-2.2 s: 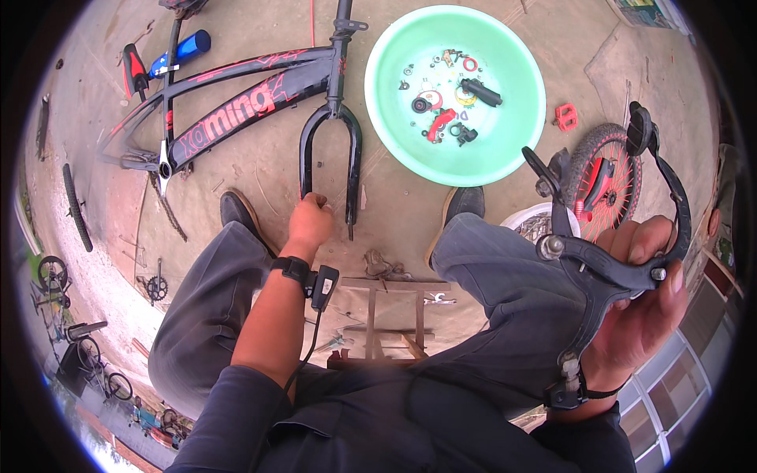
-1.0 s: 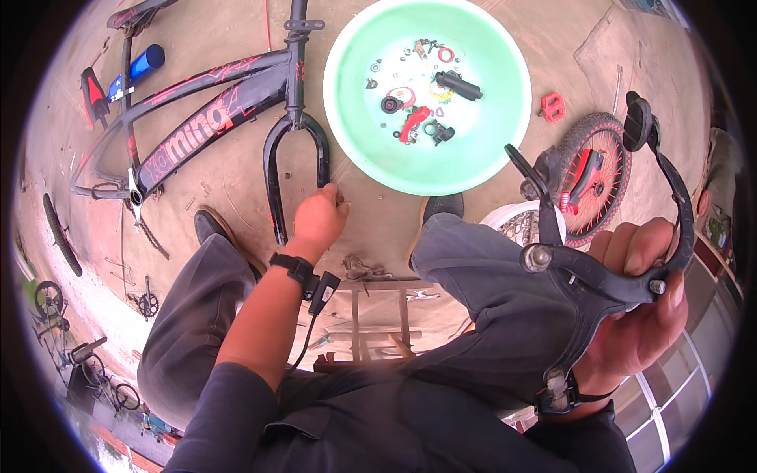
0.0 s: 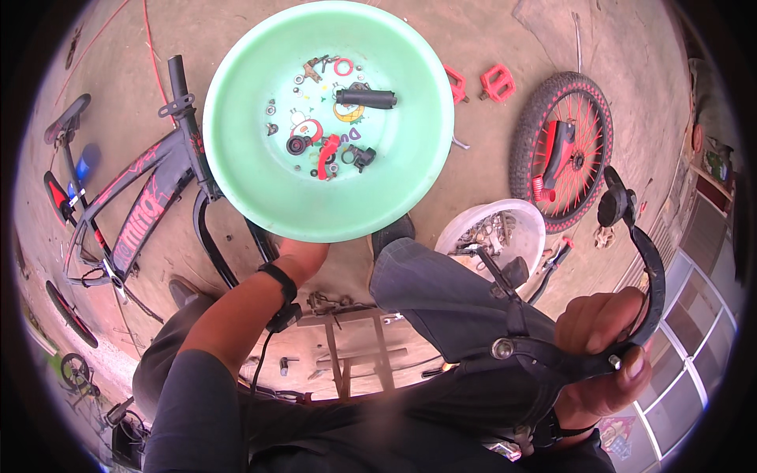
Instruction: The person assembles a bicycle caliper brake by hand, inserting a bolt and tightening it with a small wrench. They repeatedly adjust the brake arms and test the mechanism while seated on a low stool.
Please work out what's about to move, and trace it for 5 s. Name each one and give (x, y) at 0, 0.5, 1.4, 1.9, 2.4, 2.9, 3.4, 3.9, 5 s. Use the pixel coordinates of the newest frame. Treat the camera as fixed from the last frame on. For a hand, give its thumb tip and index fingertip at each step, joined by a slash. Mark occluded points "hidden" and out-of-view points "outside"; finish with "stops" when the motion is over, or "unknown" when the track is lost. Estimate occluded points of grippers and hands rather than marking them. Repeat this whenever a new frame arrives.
black bicycle caliper brake: (568, 364) (557, 375) outside outside outside (237, 456) (223, 448) (214, 447) (217, 444)
small silver nut: hidden hidden (205, 438) outside (238, 464) (223, 451) (210, 438) (203, 440) (202, 437)
left hand: (324, 227)/(328, 208) (324, 256)/(329, 247) (208, 446)/(202, 430) outside (239, 465)/(233, 464) (222, 443)/(220, 441) (218, 440)/(206, 438) (208, 441)/(199, 442) (207, 440)/(196, 435)
right hand: (636, 361)/(592, 340) (622, 382)/(583, 346) outside/(318, 472) outside/(275, 464) outside/(273, 469) (217, 457)/(245, 439) (202, 450)/(231, 430) (190, 446)/(222, 431) (194, 444)/(216, 422)

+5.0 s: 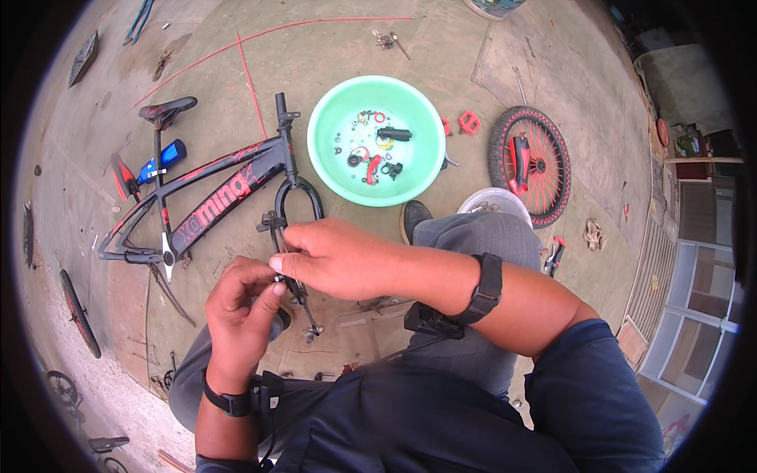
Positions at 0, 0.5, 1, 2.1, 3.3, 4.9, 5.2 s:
left hand: (280, 287)/(274, 275) (271, 284)/(263, 280) (260, 280)/(256, 280) (267, 279)/(262, 277) (270, 279)/(265, 276) (283, 281)/(276, 278) (287, 286)/(279, 278)
right hand: (278, 262)/(302, 261) (271, 263)/(296, 259) (266, 268)/(285, 264) (265, 261)/(293, 256) unknown

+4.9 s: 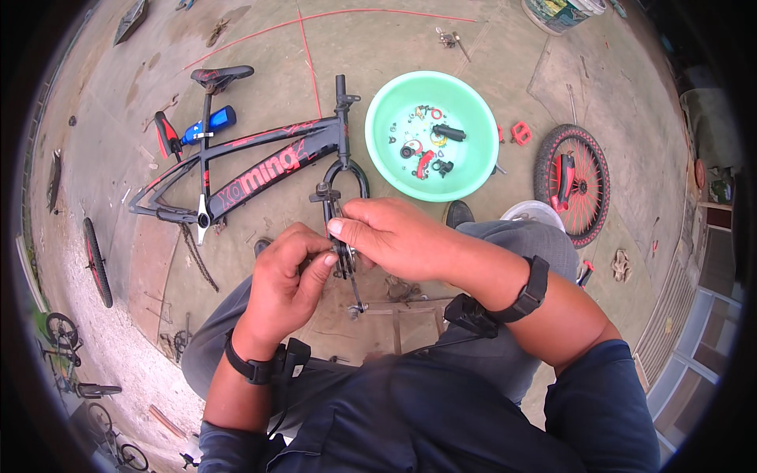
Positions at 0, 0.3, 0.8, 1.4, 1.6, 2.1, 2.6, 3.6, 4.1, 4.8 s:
black bicycle caliper brake: (342, 251) (347, 256) (352, 241) (349, 240) (346, 238) (328, 227) (328, 227) (349, 235) (333, 230) (322, 221)
left hand: (334, 257)/(328, 253) (337, 263)/(332, 254) (362, 282)/(351, 253) (357, 273)/(359, 246) (350, 266)/(359, 239) (333, 251)/(342, 236) (333, 254)/(341, 236) (347, 262)/(352, 242) (339, 257)/(345, 236) (328, 244)/(335, 225)
right hand: (330, 223)/(363, 240) (331, 225)/(357, 249) (338, 206)/(360, 236) (346, 214)/(351, 230) (359, 220)/(350, 218) (369, 216)/(361, 209) (367, 204)/(364, 214) (364, 242)/(351, 224) (368, 230)/(349, 194) (371, 207)/(358, 181)

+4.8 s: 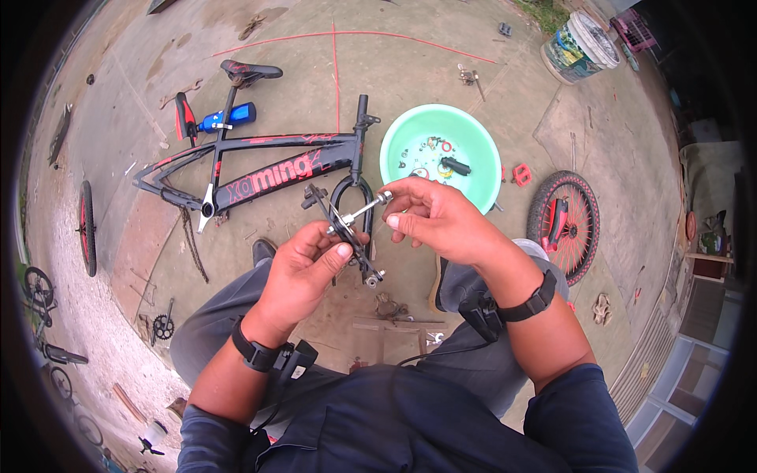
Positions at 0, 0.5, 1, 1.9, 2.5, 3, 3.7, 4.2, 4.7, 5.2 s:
black bicycle caliper brake: (343, 227) (354, 223) (369, 227) (368, 228) (369, 230) (375, 226) (372, 248) (371, 245) (367, 238) (373, 239)
left hand: (347, 249)/(354, 233) (357, 257)/(359, 221) (379, 274)/(378, 234) (380, 279)/(366, 233) (381, 281)/(367, 234) (350, 264)/(344, 250) (360, 258)/(371, 236) (361, 260)/(365, 238) (358, 253)/(356, 230) (367, 257)/(363, 235)
right hand: (391, 221)/(380, 196) (380, 229)/(378, 214) (379, 245)/(383, 219) (388, 236)/(380, 212) (391, 236)/(386, 215) (398, 234)/(393, 214) (397, 249)/(380, 230) (393, 237)/(375, 192) (382, 238)/(377, 232) (385, 235)/(367, 239)

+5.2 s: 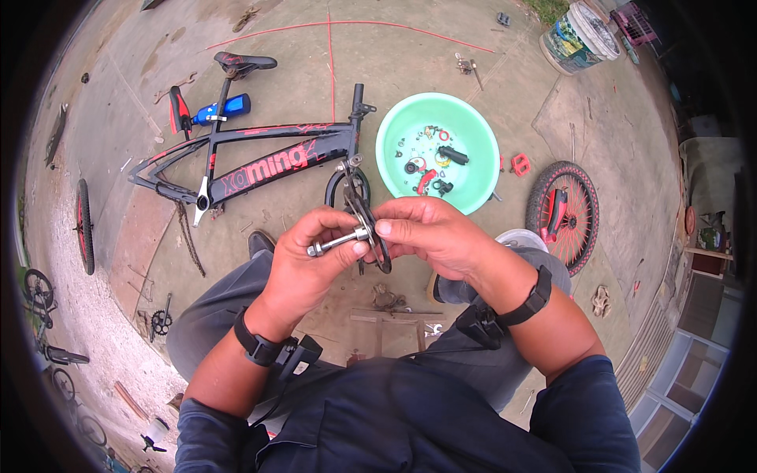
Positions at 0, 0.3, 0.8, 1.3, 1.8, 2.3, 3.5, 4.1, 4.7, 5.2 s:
black bicycle caliper brake: (368, 229) (369, 226) (366, 220) (368, 217) (364, 220) (365, 217) (373, 214) (373, 222) stops
left hand: (361, 247)/(357, 225) (358, 249)/(353, 221) (361, 236)/(350, 213) (360, 234)/(362, 223) (357, 227)/(363, 227) (354, 224)/(359, 216) (364, 231)/(360, 223) (364, 238)/(352, 234) stops
right hand: (379, 225)/(361, 229) (382, 228)/(366, 225) (376, 236)/(366, 220) (384, 242)/(379, 219) (382, 248)/(376, 225) (377, 247)/(375, 223) (377, 241)/(369, 219) (386, 229)/(369, 228) (387, 229)/(376, 218) (386, 231)/(376, 219)

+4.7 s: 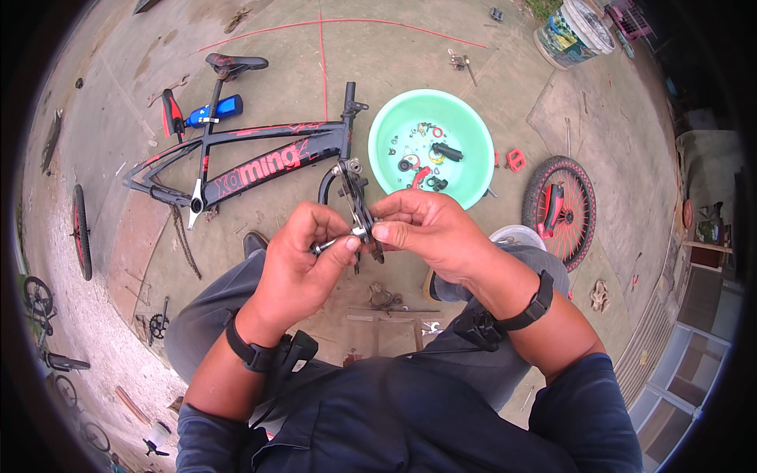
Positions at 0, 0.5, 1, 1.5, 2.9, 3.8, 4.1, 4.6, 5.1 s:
left hand: (353, 241)/(341, 234) (351, 241)/(344, 226) (350, 238)/(350, 225) (348, 235)/(346, 222) (355, 241)/(350, 231) (352, 239)/(348, 228) (355, 241)/(354, 230) (351, 240)/(347, 229) (357, 249)/(358, 237)
right hand: (377, 229)/(366, 218) (376, 231)/(367, 219) (383, 225)/(372, 211) (388, 217)/(376, 206) (382, 214)/(380, 220) (381, 215)/(374, 220) (378, 213)/(385, 231) (383, 224)/(385, 222) (383, 221)/(394, 242)

